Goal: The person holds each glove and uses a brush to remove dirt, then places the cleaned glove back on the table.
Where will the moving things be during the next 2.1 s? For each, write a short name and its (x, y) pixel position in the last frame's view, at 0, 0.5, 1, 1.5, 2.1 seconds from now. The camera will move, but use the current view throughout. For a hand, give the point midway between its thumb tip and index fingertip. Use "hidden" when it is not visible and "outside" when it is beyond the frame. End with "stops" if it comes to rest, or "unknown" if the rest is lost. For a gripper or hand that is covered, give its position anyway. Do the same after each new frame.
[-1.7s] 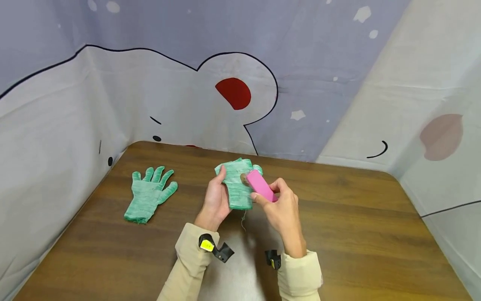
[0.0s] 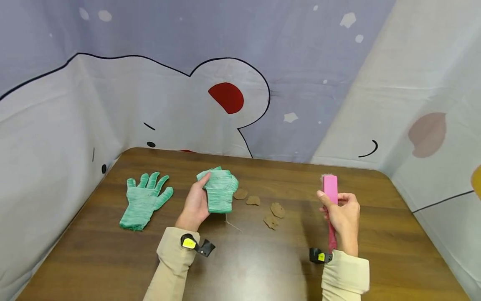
green knit glove: (219, 190) (193, 195) (199, 199) stops
pink cleaning brush: (331, 205) (354, 209) (344, 208) (340, 214) (331, 212)
left hand: (214, 172) (189, 176) (187, 183) (182, 182) (186, 185)
right hand: (325, 194) (345, 202) (340, 198) (333, 201) (323, 200)

